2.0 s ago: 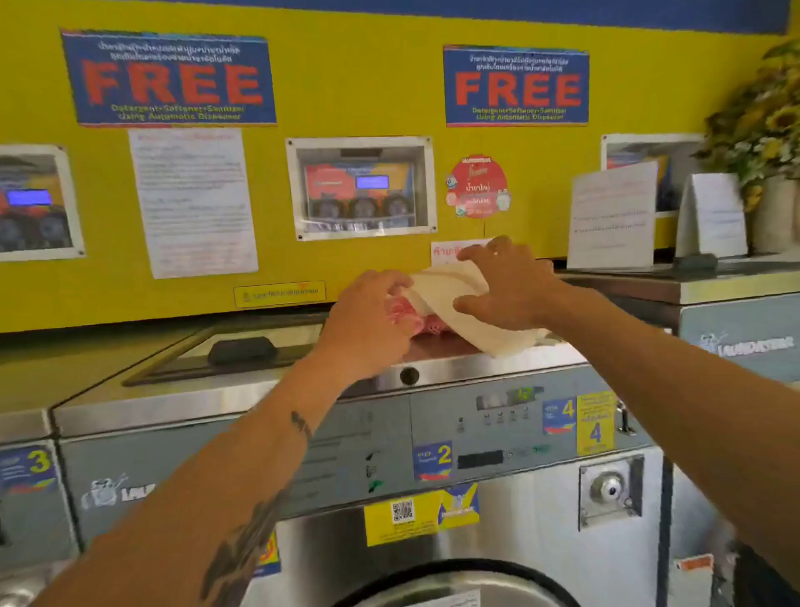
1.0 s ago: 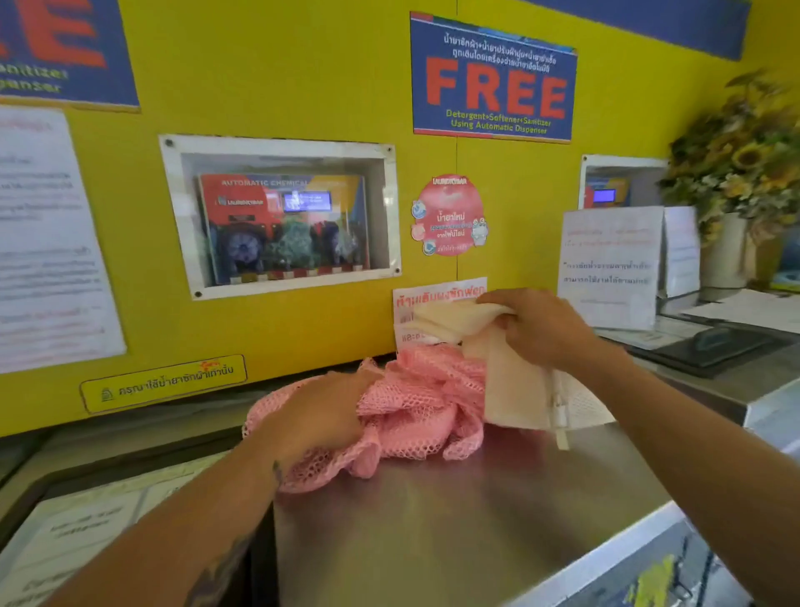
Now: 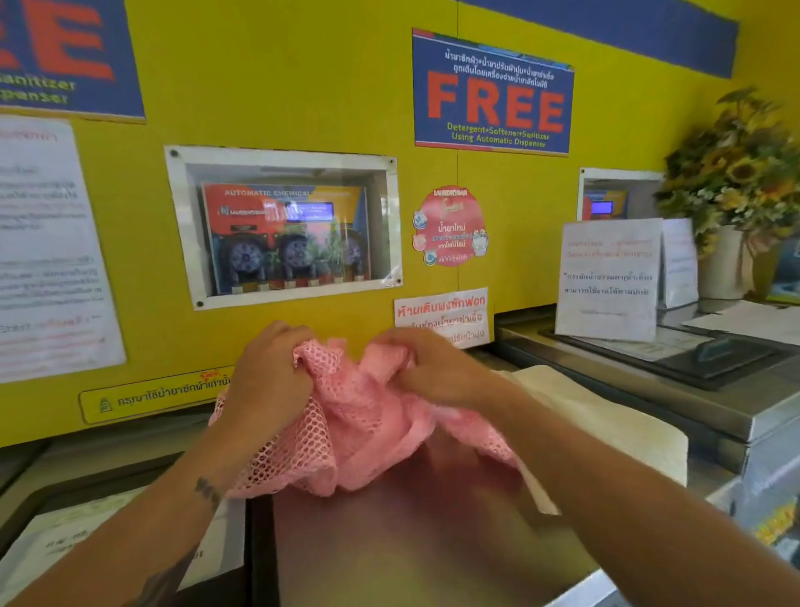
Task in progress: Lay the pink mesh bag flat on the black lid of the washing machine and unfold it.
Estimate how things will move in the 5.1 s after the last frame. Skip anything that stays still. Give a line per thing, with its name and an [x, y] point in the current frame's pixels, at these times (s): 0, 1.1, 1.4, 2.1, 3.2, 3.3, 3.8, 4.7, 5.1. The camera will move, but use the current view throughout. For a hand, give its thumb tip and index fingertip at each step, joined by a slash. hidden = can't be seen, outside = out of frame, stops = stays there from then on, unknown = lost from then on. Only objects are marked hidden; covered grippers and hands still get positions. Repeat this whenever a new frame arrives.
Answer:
pink mesh laundry bag: [325, 432] [288, 456] [236, 456] [202, 461] [166, 518] [155, 527] [105, 549] [181, 559] [200, 525]
pink mesh laundry bag: [444, 407] [476, 396] stops
left hand: [299, 362]/[319, 344] [197, 404]/[200, 395] outside [273, 501]/[259, 503] [162, 505]/[136, 490] [132, 509]/[111, 498] [152, 502]/[161, 472] [174, 444]/[224, 417] [188, 395]/[207, 379]
right hand: [401, 384]/[371, 353] [344, 416]/[329, 403] [341, 394]/[333, 381] [357, 414]/[335, 376] [340, 406]/[320, 392] [328, 403]/[310, 384] [289, 488]/[285, 493] [297, 532]/[274, 460] [315, 477]/[314, 438]

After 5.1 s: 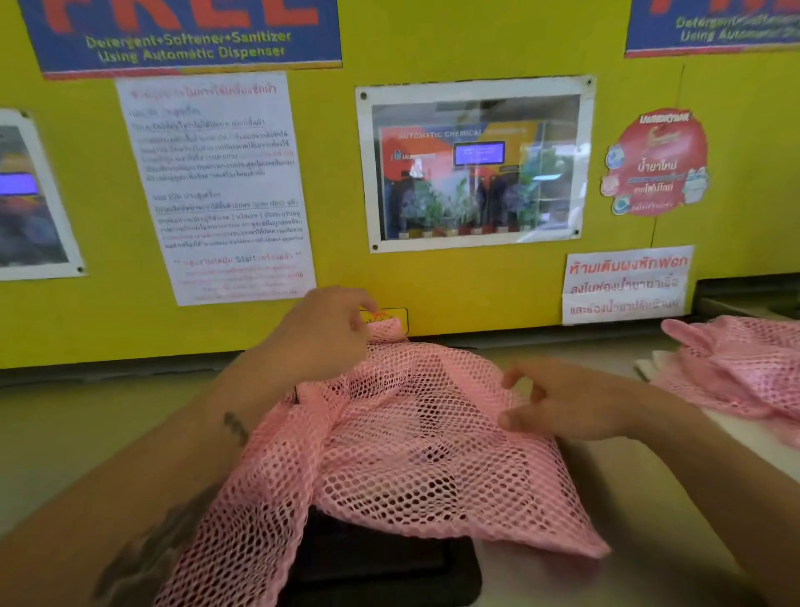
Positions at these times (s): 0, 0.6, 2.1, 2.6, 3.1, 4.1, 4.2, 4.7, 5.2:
pink mesh laundry bag: [388, 444] [340, 430] [393, 476] [385, 450] [380, 462] [349, 450] [348, 442] [329, 480] [302, 419]
left hand: [379, 328]/[391, 316] [401, 379]/[382, 418] [429, 407]/[453, 407] [341, 453]/[375, 407] [440, 443]/[404, 392] [236, 420]/[249, 398] [225, 431]/[238, 411] outside/[232, 528] [148, 301]/[154, 275]
right hand: [495, 427]/[487, 388] [494, 442]/[473, 421] [464, 427]/[436, 402] [490, 418]/[479, 404] [471, 418]/[478, 426] [289, 481]/[286, 425] [273, 489]/[264, 442] [294, 477]/[274, 460] [281, 350]/[288, 338]

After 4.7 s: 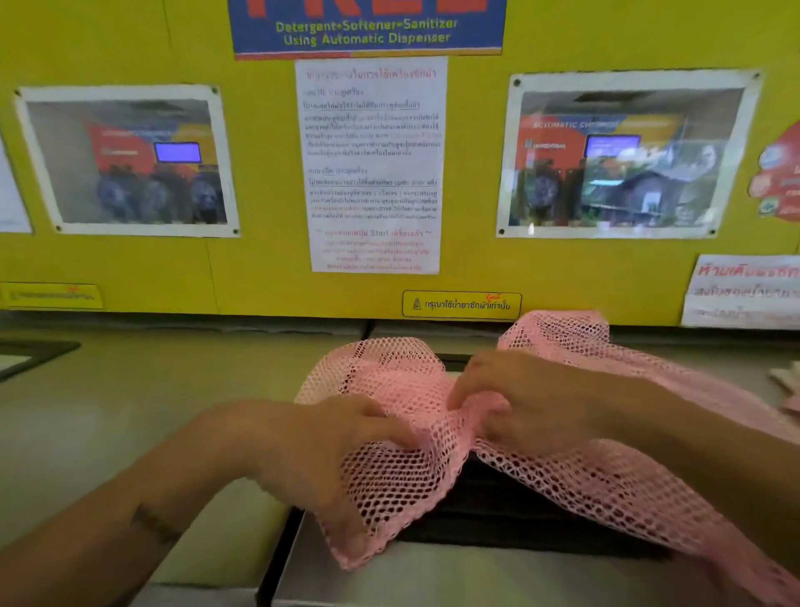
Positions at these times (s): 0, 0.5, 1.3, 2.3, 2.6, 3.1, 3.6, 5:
pink mesh laundry bag: [512, 432] [453, 381] [476, 417] [506, 454] [459, 499] [475, 471] [463, 485] [445, 494]
left hand: [374, 544]/[422, 462] [326, 261]/[330, 238] [383, 333]/[381, 343] [357, 353]/[352, 353] [327, 334]/[302, 363] [367, 435]/[350, 394] [355, 426]/[334, 391] [404, 412]/[399, 377]
right hand: [469, 427]/[443, 412] [444, 315]/[447, 305] [423, 396]/[416, 375] [355, 485]/[373, 491] [410, 374]/[396, 385] [508, 387]/[506, 359] [489, 395]/[477, 361] [553, 422]/[551, 385]

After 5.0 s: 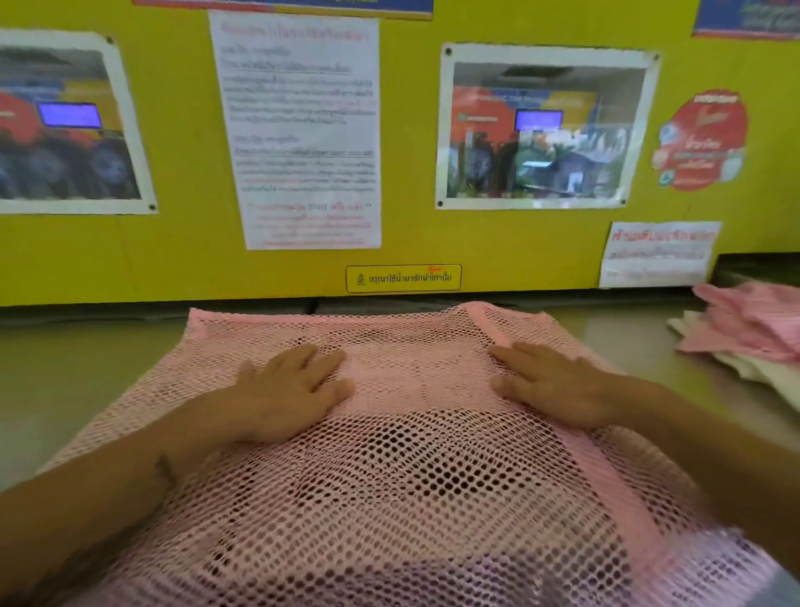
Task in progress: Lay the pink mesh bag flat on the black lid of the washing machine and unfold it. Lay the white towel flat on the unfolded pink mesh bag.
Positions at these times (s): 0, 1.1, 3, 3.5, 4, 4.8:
pink mesh laundry bag: [394, 457] [464, 449] stops
pink mesh laundry bag: [748, 325] outside [584, 326] [624, 327] [611, 374] [574, 346]
left hand: [349, 383]/[344, 352] [777, 333]/[758, 291] [485, 257]/[496, 272] [485, 327]/[505, 287] [556, 264]/[534, 279] [455, 239]/[447, 232]
right hand: [491, 378]/[488, 346] outside [601, 321]/[599, 316] [658, 261]/[675, 281] [770, 270]/[756, 261] [687, 262]/[667, 271]

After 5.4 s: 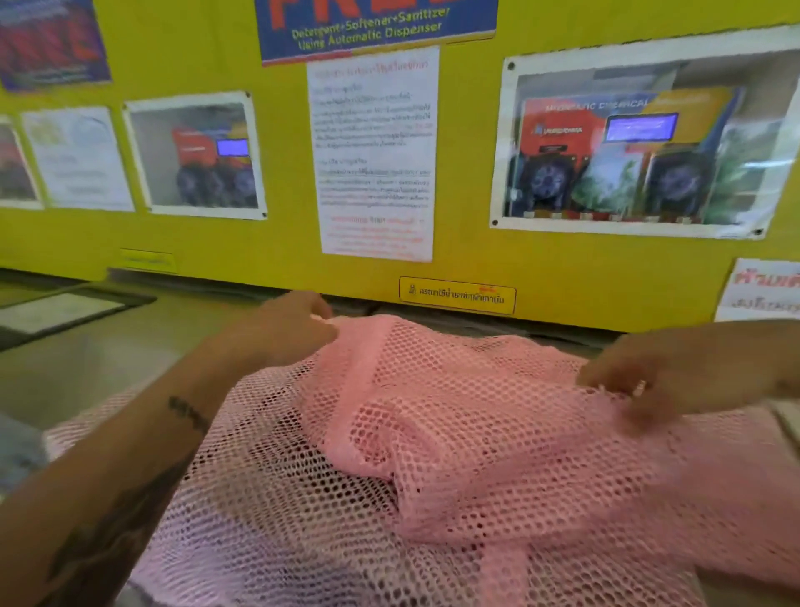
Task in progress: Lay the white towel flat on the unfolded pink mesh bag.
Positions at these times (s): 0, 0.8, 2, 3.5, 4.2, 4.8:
pink mesh laundry bag: [512, 438] [383, 416] [284, 418] [426, 469] [484, 518] [490, 460]
left hand: [337, 330]/[338, 323] [309, 343]/[335, 291] [232, 357]/[260, 332] [529, 432]/[511, 404] [604, 505]/[599, 469] [610, 403]/[601, 397]
right hand: [606, 433]/[574, 434] [353, 336]/[358, 342] [331, 313]/[323, 303] [583, 394]/[553, 371] [623, 412]/[605, 409] [615, 354]/[628, 368]

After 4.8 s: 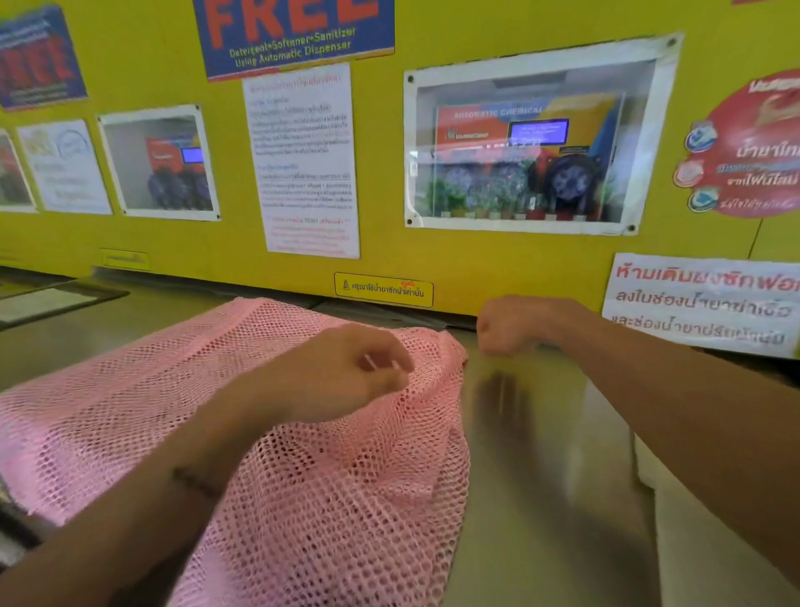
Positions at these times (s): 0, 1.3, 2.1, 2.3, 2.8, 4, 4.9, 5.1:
pink mesh laundry bag: [275, 438] [275, 438] [274, 446] [266, 447] [191, 427] [175, 409] [300, 327] [300, 327]
folded white towel: [719, 544] [719, 544] [719, 544] [719, 544] [719, 544] [719, 544] [719, 544] [780, 553]
left hand: [415, 374]/[421, 372] [475, 334]/[487, 320] [492, 536]/[490, 466] [432, 498]/[473, 398] [229, 445]/[262, 404] [175, 360]/[195, 335] [533, 378]/[551, 379] [625, 457]/[638, 425]
right hand: [494, 342]/[505, 355] [540, 329]/[520, 332] [489, 384]/[461, 377] [498, 381]/[482, 379] [395, 275]/[399, 273] [211, 343]/[239, 323] [742, 497]/[751, 443] [714, 494]/[719, 441]

